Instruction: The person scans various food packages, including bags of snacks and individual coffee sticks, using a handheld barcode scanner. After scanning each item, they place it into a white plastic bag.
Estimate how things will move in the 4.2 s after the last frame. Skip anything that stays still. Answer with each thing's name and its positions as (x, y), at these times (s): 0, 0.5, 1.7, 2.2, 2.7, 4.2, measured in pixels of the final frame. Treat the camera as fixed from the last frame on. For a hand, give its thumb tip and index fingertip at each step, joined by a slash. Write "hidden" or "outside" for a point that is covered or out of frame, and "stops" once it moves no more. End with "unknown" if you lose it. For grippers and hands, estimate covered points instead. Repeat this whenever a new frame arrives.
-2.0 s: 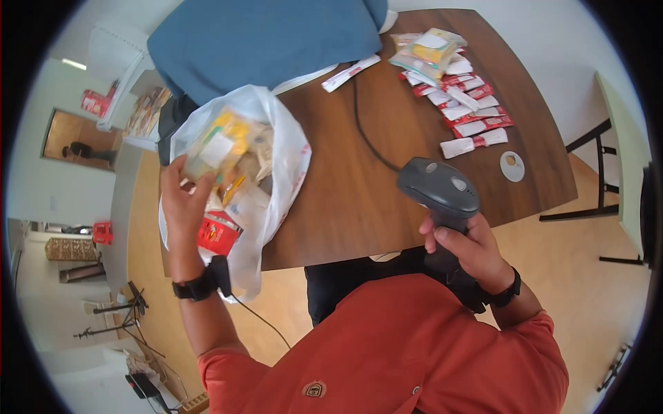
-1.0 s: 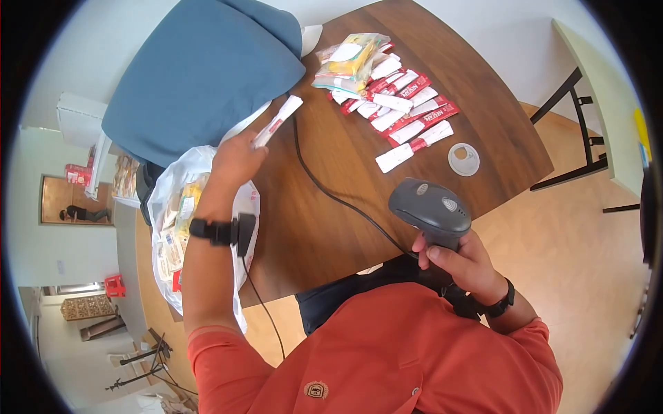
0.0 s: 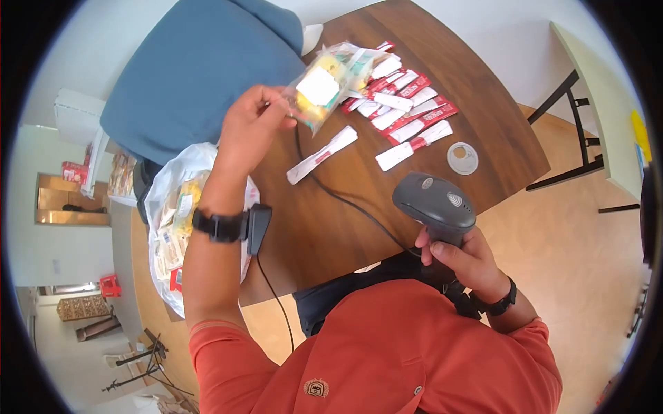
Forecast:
dark gray handheld barcode scanner: (435, 205) (364, 224) (347, 232) (371, 224) (409, 203) (393, 220)
yellow snack packet with white label: (319, 89) (268, 191) (158, 220) (173, 203) stops
white and teal snack packet: (357, 65) (357, 65) (357, 65) (357, 65) (357, 65) (307, 194)
left hand: (285, 100)/(286, 102) (219, 212)/(221, 210) (133, 240)/(136, 238) (150, 217)/(148, 206) (170, 150)/(172, 137) (252, 195)/(256, 192)
right hand: (436, 246)/(424, 233) (374, 273)/(362, 251) (358, 271)/(344, 255) (379, 264)/(366, 249) (411, 245)/(398, 224) (397, 268)/(386, 246)

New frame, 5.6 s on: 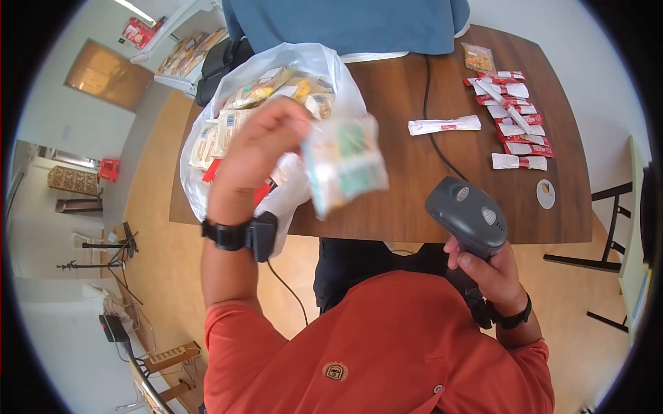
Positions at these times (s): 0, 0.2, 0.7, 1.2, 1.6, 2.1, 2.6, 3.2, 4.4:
dark gray handheld barcode scanner: (467, 214) (476, 210) (486, 216) (523, 232) (538, 224) (537, 222) (492, 220) (437, 229) (484, 208)
white and teal snack packet: (345, 162) (268, 93) (313, 83) stops
small clear packet of orange nuts: (478, 58) (478, 58) (478, 58) (478, 58) (481, 58) (486, 68) (413, 164) (370, 202) (279, 156)
left hand: (302, 122)/(303, 123) (230, 85)/(236, 87) (394, 122)/(395, 113) (462, 79)/(451, 78) (473, 67)/(462, 70) (467, 55)/(466, 57) (390, 115)/(395, 118) (364, 159)/(369, 162) (292, 189)/(285, 181)
right hand: (463, 258)/(453, 238) (470, 252)/(460, 234) (479, 255)/(477, 239) (514, 267)/(512, 254) (531, 257)/(528, 236) (528, 254)/(526, 241) (487, 265)/(481, 243) (441, 273)/(431, 251) (481, 244)/(473, 232)

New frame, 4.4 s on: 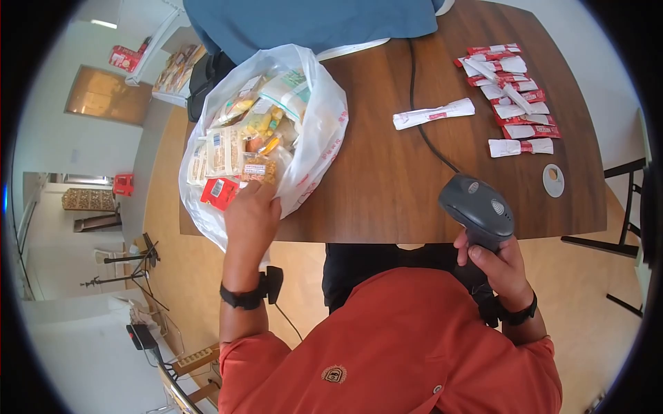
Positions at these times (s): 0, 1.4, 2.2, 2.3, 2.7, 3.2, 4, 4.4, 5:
dark gray handheld barcode scanner: (477, 208) (492, 207) (475, 207) (477, 205) (478, 207) (527, 227) (530, 217) (506, 211) (488, 211)
red and white coffee stick: (434, 114) (444, 171) (390, 159) (326, 145) hidden hidden hidden hidden hidden
red and white coffee stick: (522, 147) (522, 147) (522, 147) (522, 147) (522, 147) (522, 147) (468, 150) (457, 163) (444, 168)
left hand: (277, 201)/(269, 194) (429, 188)/(430, 169) (365, 183)/(359, 166) (308, 173)/(298, 158) (255, 169)/(238, 159) (495, 157)/(494, 138) (440, 176)/(443, 184) (432, 201)/(427, 182) (417, 203)/(410, 179)
right hand: (473, 249)/(465, 235) (487, 252)/(484, 234) (468, 249)/(463, 234) (471, 247)/(465, 232) (473, 245)/(468, 234) (513, 263)/(509, 244) (520, 255)/(515, 234) (496, 253)/(495, 231) (480, 252)/(479, 229)

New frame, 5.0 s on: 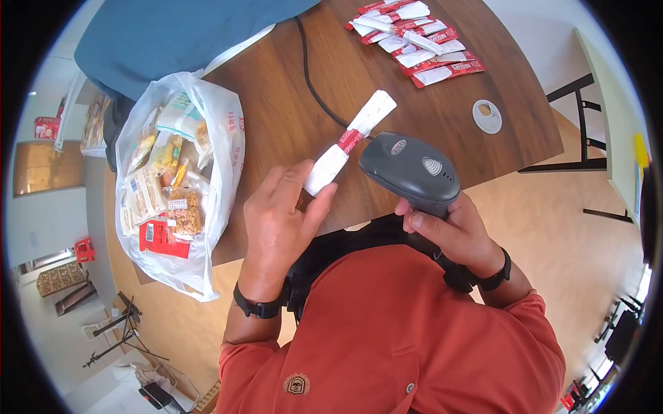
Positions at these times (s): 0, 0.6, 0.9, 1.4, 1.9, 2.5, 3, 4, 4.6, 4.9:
dark gray handheld barcode scanner: (411, 172) (413, 171) (421, 165) (441, 168) (480, 179) (490, 170) (426, 177) (369, 184) (380, 173) (400, 169)
red and white coffee stick: (350, 140) (353, 142) (203, 162) (196, 178) stops
red and white coffee stick: (400, 32) (400, 32) (400, 32) (400, 32) (403, 33) (371, 73) (348, 139) (318, 158) (188, 207) (188, 181)
left hand: (327, 188)/(310, 166) (326, 191)/(310, 167) (202, 214)/(184, 200) (174, 208)/(160, 202) (387, 47)/(395, 30) (365, 86)/(364, 59) (328, 163)/(317, 142) (278, 171)/(284, 180) (156, 239)/(170, 236) (170, 206)/(162, 200)
right hand: (414, 219)/(407, 195) (413, 220)/(406, 207) (424, 212)/(410, 196) (443, 213)/(433, 195) (477, 222)/(470, 206) (488, 211)/(479, 201) (430, 231)/(421, 210) (376, 233)/(368, 218) (387, 220)/(373, 206) (407, 213)/(394, 200)

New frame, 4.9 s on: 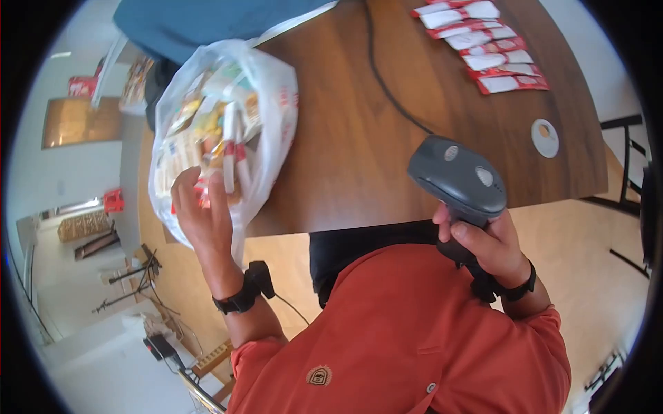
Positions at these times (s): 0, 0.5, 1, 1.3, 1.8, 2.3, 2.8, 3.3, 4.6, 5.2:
dark gray handheld barcode scanner: (458, 179) (538, 192) (559, 200) (550, 193) (499, 176) (453, 176) (441, 176) (454, 176) (500, 177) (553, 211)
red and white coffee stick: (512, 84) (512, 84) (508, 102) (483, 110) (409, 154) (368, 177) (357, 180) (369, 181) (215, 161) (215, 161)
red and white coffee stick: (504, 70) (504, 70) (504, 70) (504, 70) (504, 70) (504, 70) (504, 70) (504, 70) (504, 70) (518, 70)
left hand: (210, 176)/(201, 169) (491, 105)/(492, 86) (487, 111)/(480, 98) (454, 137)/(443, 136) (372, 180)/(380, 183) (328, 203)/(341, 206) (321, 207)/(335, 208) (339, 205)/(349, 208) (239, 145)/(232, 137) (499, 91)/(496, 73)
right hand: (457, 227)/(446, 210) (525, 234)/(517, 209) (547, 239)/(542, 210) (538, 233)/(533, 206) (490, 228)/(483, 203) (445, 228)/(439, 208) (435, 226)/(429, 204) (446, 226)/(438, 209) (491, 222)/(483, 199) (538, 250)/(532, 231)

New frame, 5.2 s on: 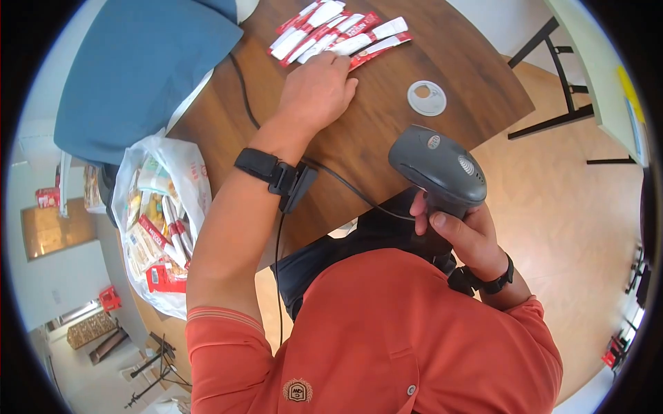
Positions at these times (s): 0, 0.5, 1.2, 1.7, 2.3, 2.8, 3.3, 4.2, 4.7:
dark gray handheld barcode scanner: (438, 167) (429, 161) (355, 177) (334, 190) (337, 185) (341, 185) (343, 183) (347, 182) (341, 187)
red and white coffee stick: (376, 49) (333, 111) (277, 202) (269, 214) (275, 216) (279, 220) stops
left hand: (354, 82)/(346, 67) (307, 149)/(299, 150) (254, 245)/(262, 244) (250, 255)/(258, 249) (257, 255)/(264, 251) (260, 263)/(265, 256) stops
right hand: (436, 215)/(423, 199) (431, 209)/(418, 194) (362, 224)/(353, 214) (342, 235)/(336, 224) (345, 230)/(340, 220) (348, 228)/(342, 218) (351, 228)/(342, 214) (356, 225)/(343, 208) (349, 229)/(343, 220)

